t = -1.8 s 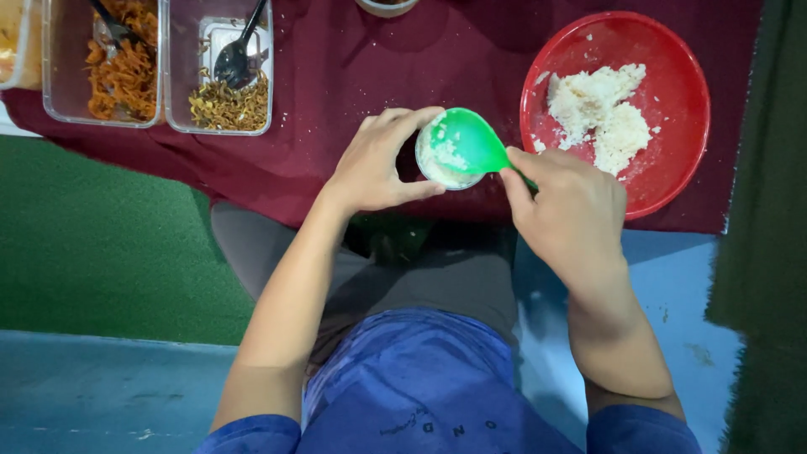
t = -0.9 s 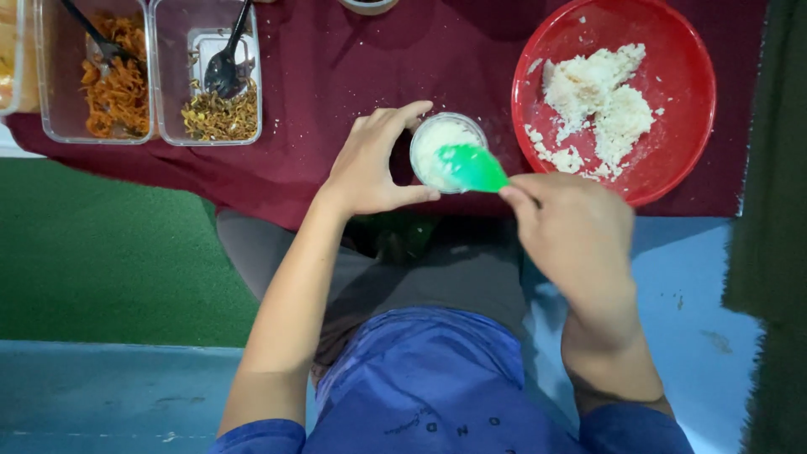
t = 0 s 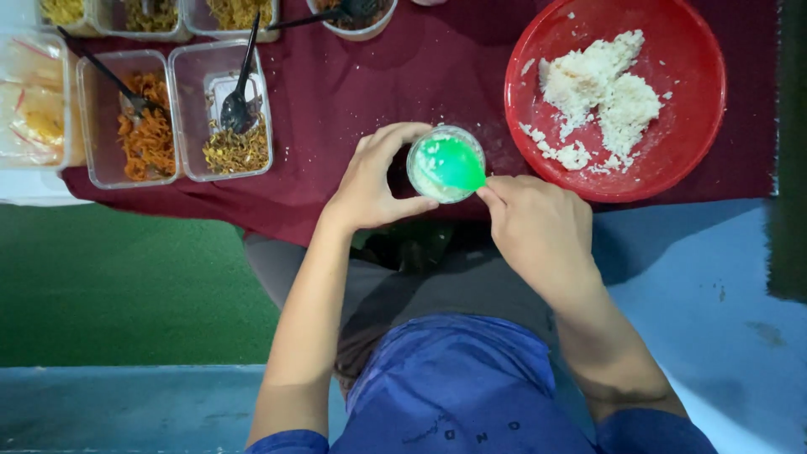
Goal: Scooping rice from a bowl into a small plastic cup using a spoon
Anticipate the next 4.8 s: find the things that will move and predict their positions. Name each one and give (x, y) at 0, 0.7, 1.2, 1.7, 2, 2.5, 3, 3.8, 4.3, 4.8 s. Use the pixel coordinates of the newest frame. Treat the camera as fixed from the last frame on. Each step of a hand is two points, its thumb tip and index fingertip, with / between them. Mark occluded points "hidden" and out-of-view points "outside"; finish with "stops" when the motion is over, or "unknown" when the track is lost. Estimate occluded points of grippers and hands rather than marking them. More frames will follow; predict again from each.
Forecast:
right hand: (483, 190)/(487, 197) (482, 190)/(484, 197) (492, 185)/(493, 187) (481, 195)/(483, 200) (483, 190)/(485, 192) (490, 198)/(488, 195) (491, 190)/(489, 187) (490, 193)/(491, 193) (498, 191)/(502, 185) (497, 184)/(499, 180)

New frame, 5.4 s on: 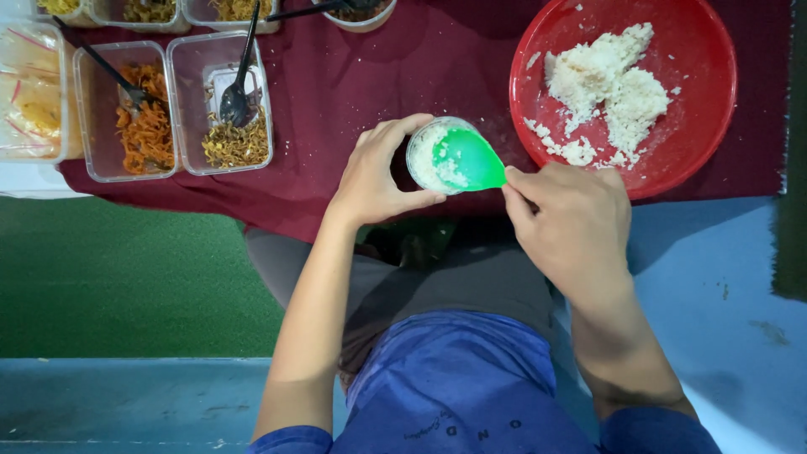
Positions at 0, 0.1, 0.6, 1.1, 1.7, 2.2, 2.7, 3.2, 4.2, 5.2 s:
green plastic rice spoon: (477, 161) (476, 160) (472, 161) (466, 159) (466, 164) (467, 159) (461, 154) (469, 153) (464, 144) (471, 148)
left hand: (441, 203)/(430, 118) (441, 203)/(430, 116) (443, 202)/(430, 118) (444, 202)/(431, 117) (445, 203)/(430, 118) (445, 203)/(431, 118) (444, 193)/(421, 108) (446, 194)/(424, 111) (458, 190)/(436, 99) (459, 192)/(431, 103)
right hand: (506, 180)/(512, 177) (507, 176)/(506, 174) (500, 184)/(498, 186) (499, 174)/(496, 178) (500, 182)/(498, 175) (501, 178)/(497, 175) (489, 181)/(485, 175) (509, 179)/(504, 171) (494, 174)/(490, 168) (506, 176)/(504, 172)

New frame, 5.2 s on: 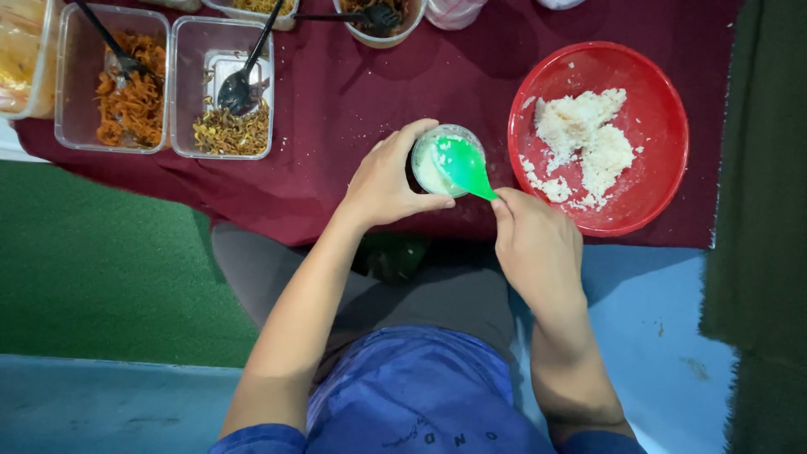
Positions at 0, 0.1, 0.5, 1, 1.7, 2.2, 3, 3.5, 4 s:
right hand: (498, 200)/(495, 197) (497, 198)/(494, 193) (499, 191)/(498, 186) (498, 187)/(497, 181) (487, 183)/(489, 177) (501, 195)/(496, 189) (490, 195)/(495, 184) (479, 190)/(487, 181) (501, 193)/(498, 192)

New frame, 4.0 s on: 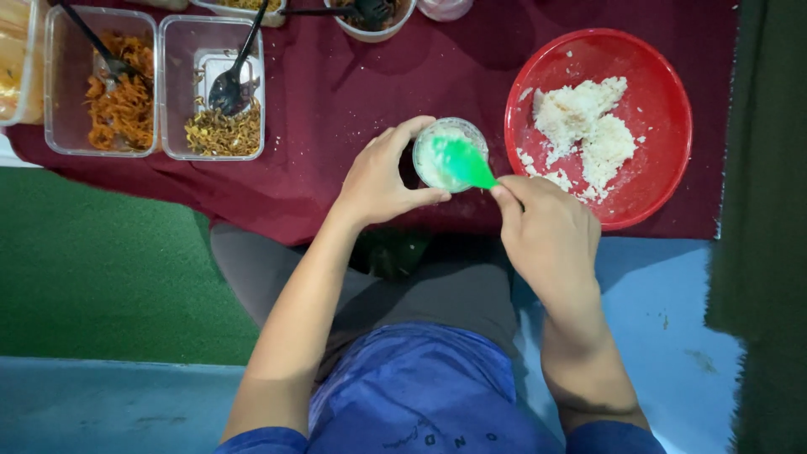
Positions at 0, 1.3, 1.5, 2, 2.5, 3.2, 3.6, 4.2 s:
green plastic rice spoon: (469, 165) (463, 178) (462, 178) (459, 174) (458, 181) (604, 185) (561, 160) (567, 166)
small clear plastic cup: (450, 155) (446, 164) (445, 174) (443, 171) (445, 164) stops
left hand: (444, 202)/(432, 120) (445, 218)/(437, 118) (444, 225)/(443, 132) (443, 219)/(439, 135) (442, 215)/(438, 128) (451, 210)/(433, 120) stops
right hand: (499, 187)/(496, 187) (492, 206)/(488, 203) (489, 206)/(486, 203) (484, 201)/(479, 202) (492, 205)/(485, 197) (621, 219)/(625, 207) (584, 190)/(584, 177) (595, 198)/(591, 182)

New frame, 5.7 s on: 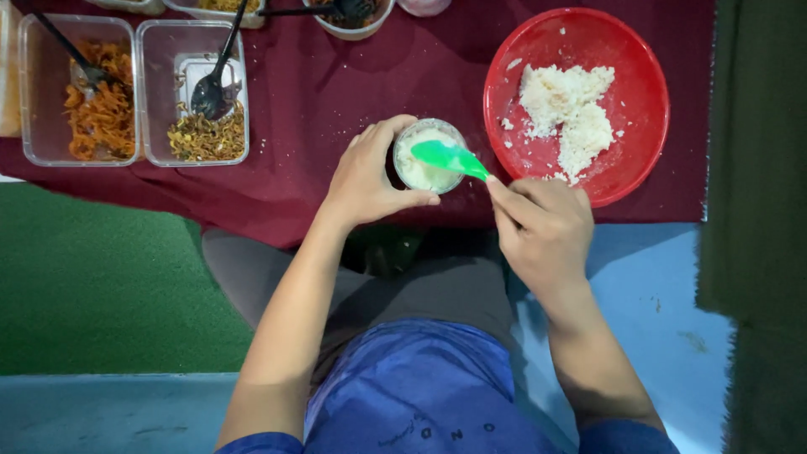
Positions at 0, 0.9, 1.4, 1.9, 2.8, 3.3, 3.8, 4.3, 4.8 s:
right hand: (498, 187)/(489, 186) (484, 186)/(488, 180) (490, 179)/(494, 171) (483, 185)/(480, 179) (490, 176)/(481, 174) stops

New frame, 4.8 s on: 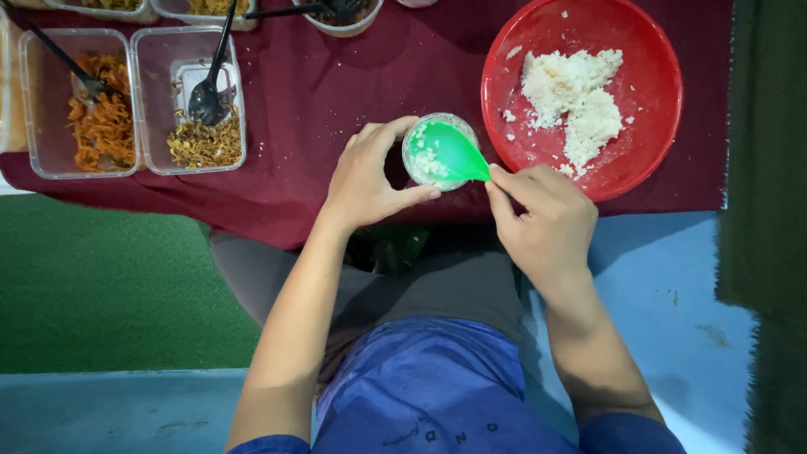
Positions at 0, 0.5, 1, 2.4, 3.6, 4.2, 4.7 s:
green plastic rice spoon: (459, 154) (462, 160) (466, 149) (604, 148) (497, 147) (473, 142) (457, 163)
small clear plastic cup: (440, 151) (441, 151) (441, 148) (445, 148) (442, 153) (432, 159) (412, 161)
left hand: (435, 199)/(417, 120) (435, 200)/(417, 116) (438, 196)/(422, 113) (440, 192)/(421, 115) (443, 208)/(432, 112) (445, 205)/(420, 126) (438, 196)/(388, 135)
right hand: (492, 177)/(489, 172) (488, 189)/(491, 181) (503, 181)/(499, 164) (647, 172)/(641, 160) (521, 203)/(520, 171) (506, 196)/(502, 172) (493, 212)/(487, 183)

